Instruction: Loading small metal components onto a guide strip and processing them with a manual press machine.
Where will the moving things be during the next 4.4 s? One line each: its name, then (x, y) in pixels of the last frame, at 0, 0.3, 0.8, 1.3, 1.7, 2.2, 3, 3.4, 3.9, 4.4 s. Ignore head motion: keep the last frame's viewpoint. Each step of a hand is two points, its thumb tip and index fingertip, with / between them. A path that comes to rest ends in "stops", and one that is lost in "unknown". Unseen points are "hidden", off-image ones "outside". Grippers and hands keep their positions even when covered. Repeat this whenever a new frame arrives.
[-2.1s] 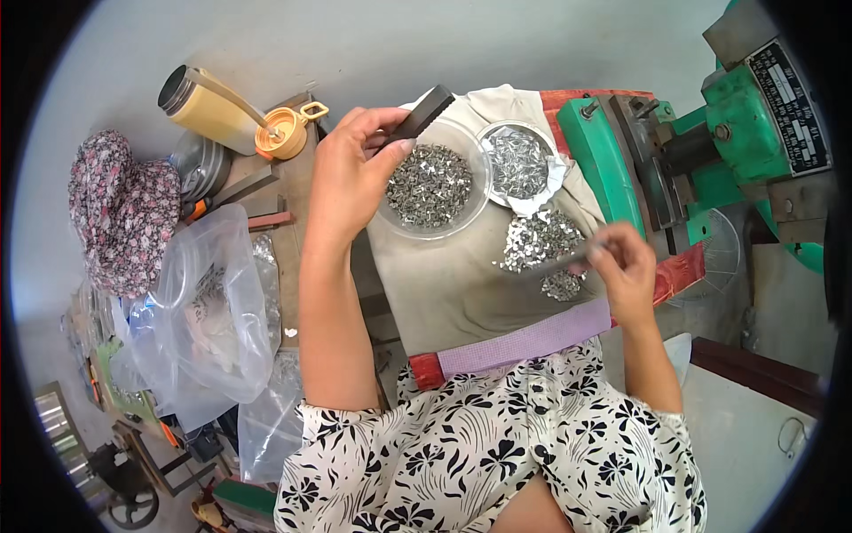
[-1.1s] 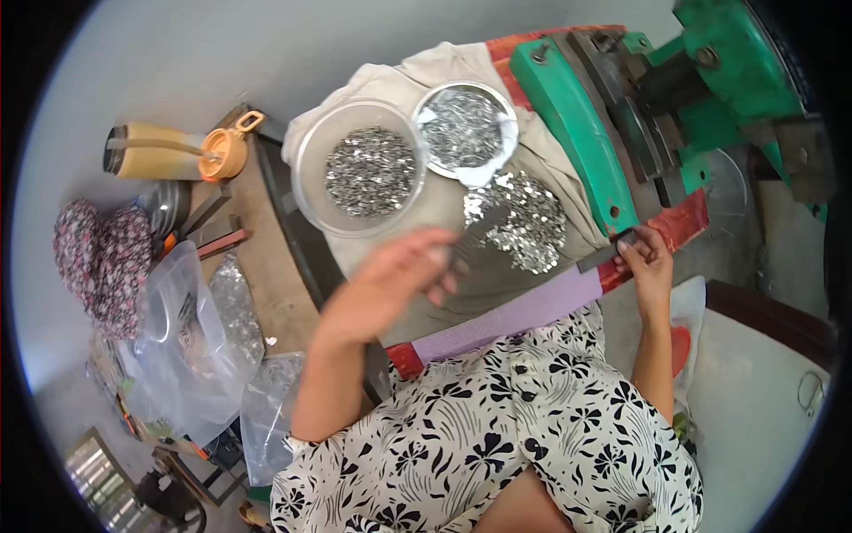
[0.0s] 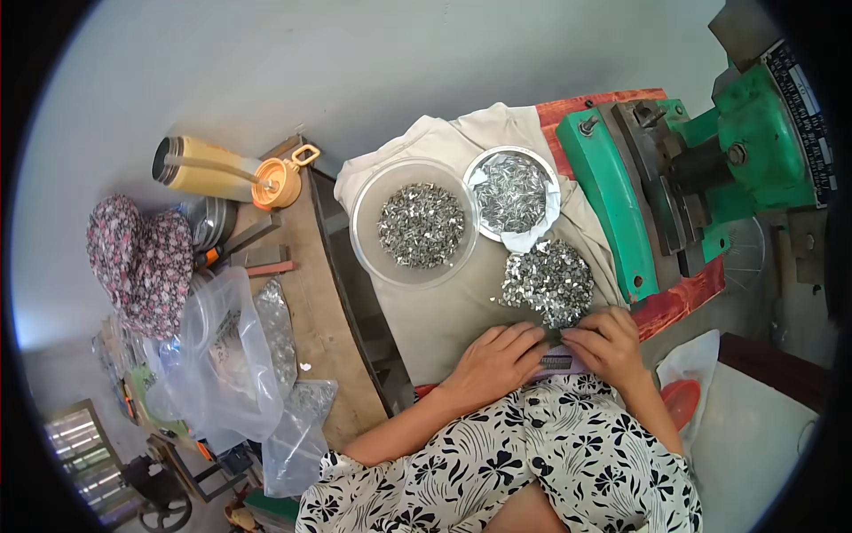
left hand: (534, 367)/(545, 346) (521, 343)/(538, 318) (522, 337)/(538, 315) (500, 343)/(501, 331) (513, 372)/(510, 353) (510, 372)/(515, 357) (515, 368)/(516, 350) (495, 345)/(492, 334) (486, 369)/(478, 359) (484, 363)/(475, 358)
right hand: (570, 345)/(568, 335) (561, 330)/(554, 318) (564, 338)/(555, 329) (594, 350)/(586, 337) (591, 327)/(586, 313) (584, 332)/(575, 315) (590, 332)/(580, 317) (567, 314)/(568, 309) (548, 367)/(537, 353) (516, 317)/(512, 309)

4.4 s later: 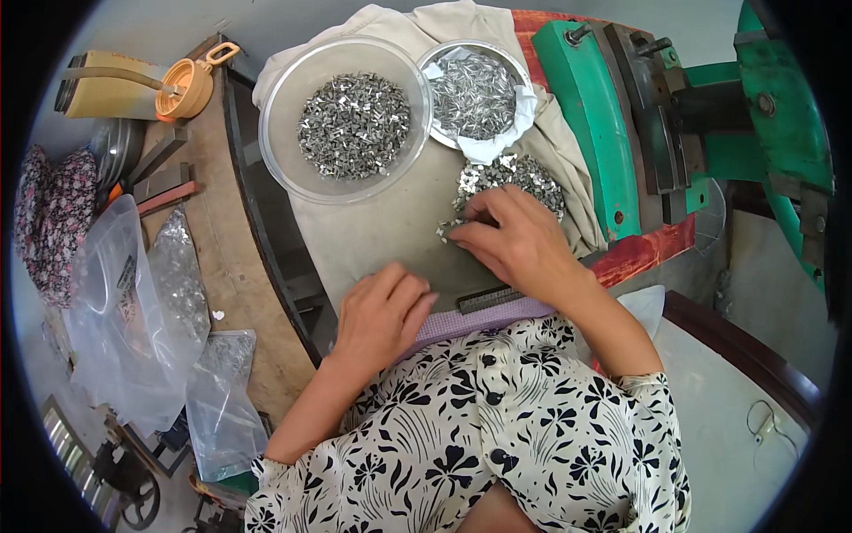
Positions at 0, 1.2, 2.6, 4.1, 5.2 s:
dark slotted metal guide strip: (494, 297) (494, 297) (481, 300) (477, 310) (478, 311)
left hand: (429, 302)/(419, 296) (420, 272)/(421, 260) (454, 321)/(457, 306) (453, 328)/(452, 318) (420, 292)/(422, 281)
right hand: (469, 245)/(466, 235) (491, 262)/(493, 250) (488, 261)/(488, 253) (489, 306)/(487, 297) (491, 311)/(495, 305)

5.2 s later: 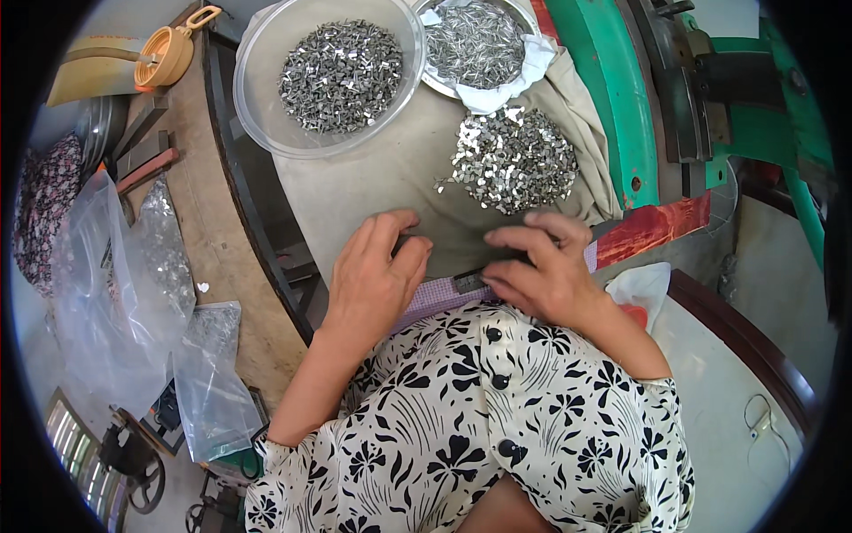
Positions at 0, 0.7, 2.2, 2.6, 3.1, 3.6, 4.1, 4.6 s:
dark slotted metal guide strip: (479, 280) (490, 274) (504, 270) (499, 271) (490, 270) (481, 270) (490, 269) (490, 269)
left hand: (416, 257)/(418, 245) (411, 265)/(427, 248) (468, 297)/(463, 281) (465, 301)/(462, 276) (459, 292)/(457, 268) (464, 289)/(460, 274) (427, 213)/(421, 199) (427, 198)/(419, 189)
right hand: (493, 279)/(498, 274) (451, 194)/(451, 184) outside (537, 299)/(533, 278) (518, 283)/(512, 263) (508, 285)/(501, 268) (476, 211)/(481, 199) (467, 192)/(466, 177)

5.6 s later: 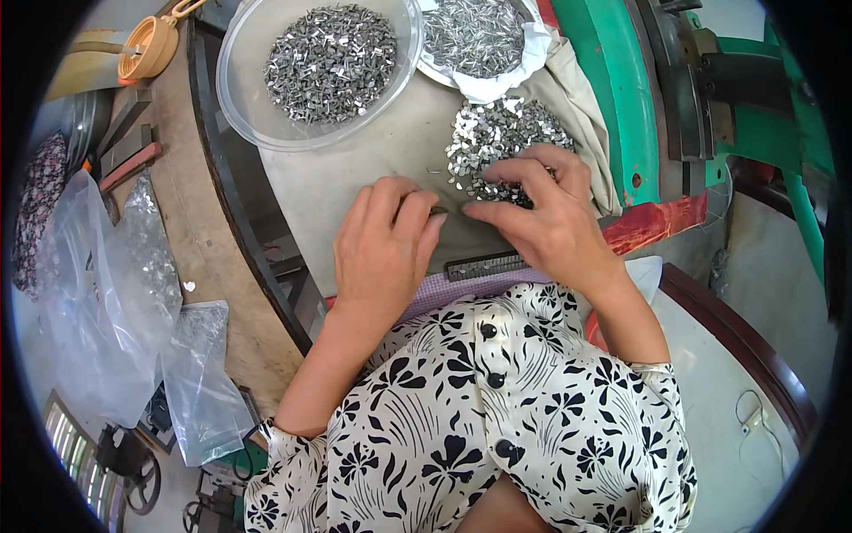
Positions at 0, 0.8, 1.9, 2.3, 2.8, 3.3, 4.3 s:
left hand: (431, 219)/(428, 206) (424, 217)/(420, 209) (459, 283)/(460, 268) (461, 288)/(460, 266) (465, 285)/(462, 267) (429, 250)/(424, 237) (414, 185)/(425, 168)
right hand: (500, 221)/(485, 210) (515, 266)/(514, 253) (515, 262)/(520, 253) (504, 279)/(503, 270) (506, 239)/(507, 229) (449, 184)/(452, 172) (484, 198)/(486, 190)

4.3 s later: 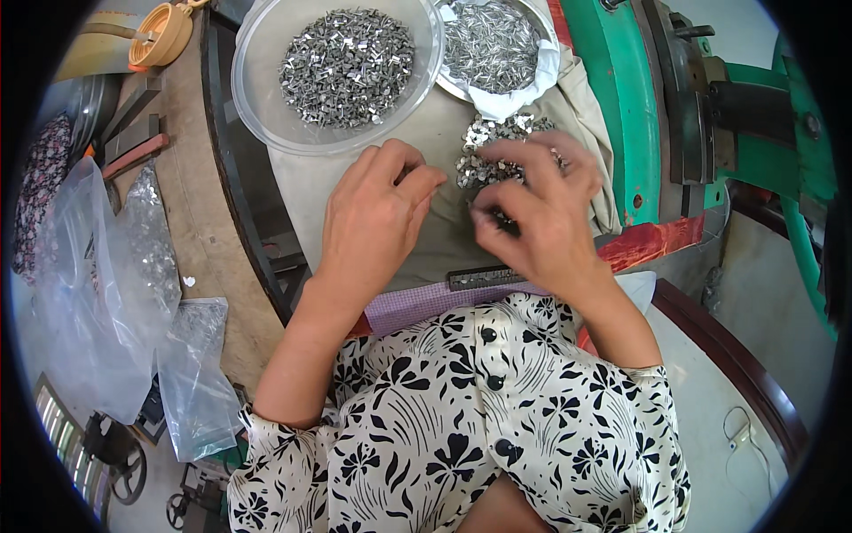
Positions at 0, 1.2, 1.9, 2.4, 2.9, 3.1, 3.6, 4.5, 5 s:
dark slotted metal guide strip: (486, 277) (498, 276) (485, 276) (491, 277) (508, 273) (509, 272) (500, 273) stops
left hand: (421, 194)/(432, 178) (447, 284)/(447, 275) (425, 272)/(429, 261) (437, 280)/(436, 270) (479, 288)/(485, 277) (482, 286)/(487, 273) (486, 293)/(486, 265) (472, 295)/(475, 275) (487, 289)/(489, 276)
right hand: (489, 211)/(492, 203) (519, 235)/(525, 229) (499, 288)/(504, 277) (512, 229)/(514, 223) (528, 246)/(533, 240) (541, 265)/(545, 258) (520, 279)/(526, 274) (504, 237)/(511, 232) (522, 277)/(527, 272)

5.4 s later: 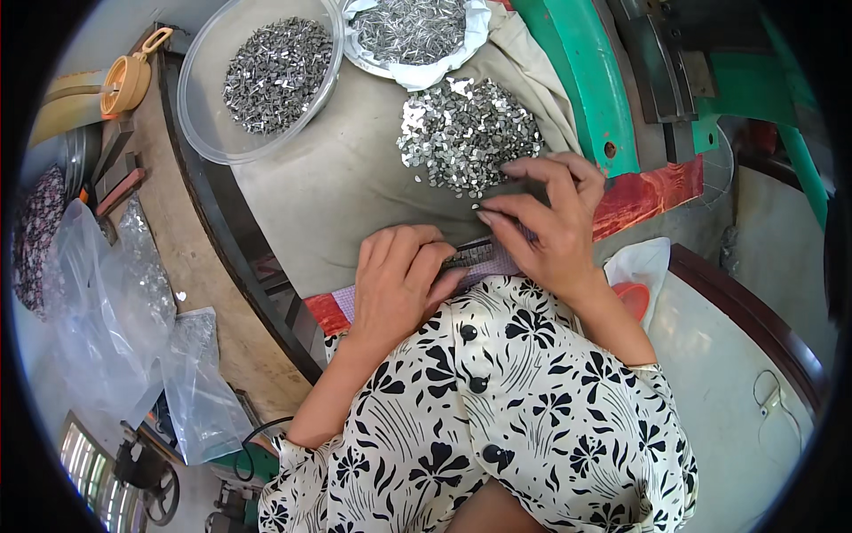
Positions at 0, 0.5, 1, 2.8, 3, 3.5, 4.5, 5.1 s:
dark slotted metal guide strip: (461, 259) (461, 257) (476, 253) (479, 253) (481, 251) (476, 256) (466, 257) (461, 256)
left hand: (453, 273)/(447, 253) (452, 276)/(446, 257) (469, 267)/(464, 250) (468, 274)/(464, 255) (470, 273)/(472, 255) (469, 274)/(466, 248) (448, 281)/(447, 255) (441, 284)/(444, 257)
right hand: (492, 219)/(494, 208) (494, 230)/(498, 221) (502, 220)/(501, 208) (509, 266)/(507, 254) (509, 267)/(508, 255) (504, 264)/(503, 253) (499, 268)/(494, 255) (497, 273)/(485, 261)

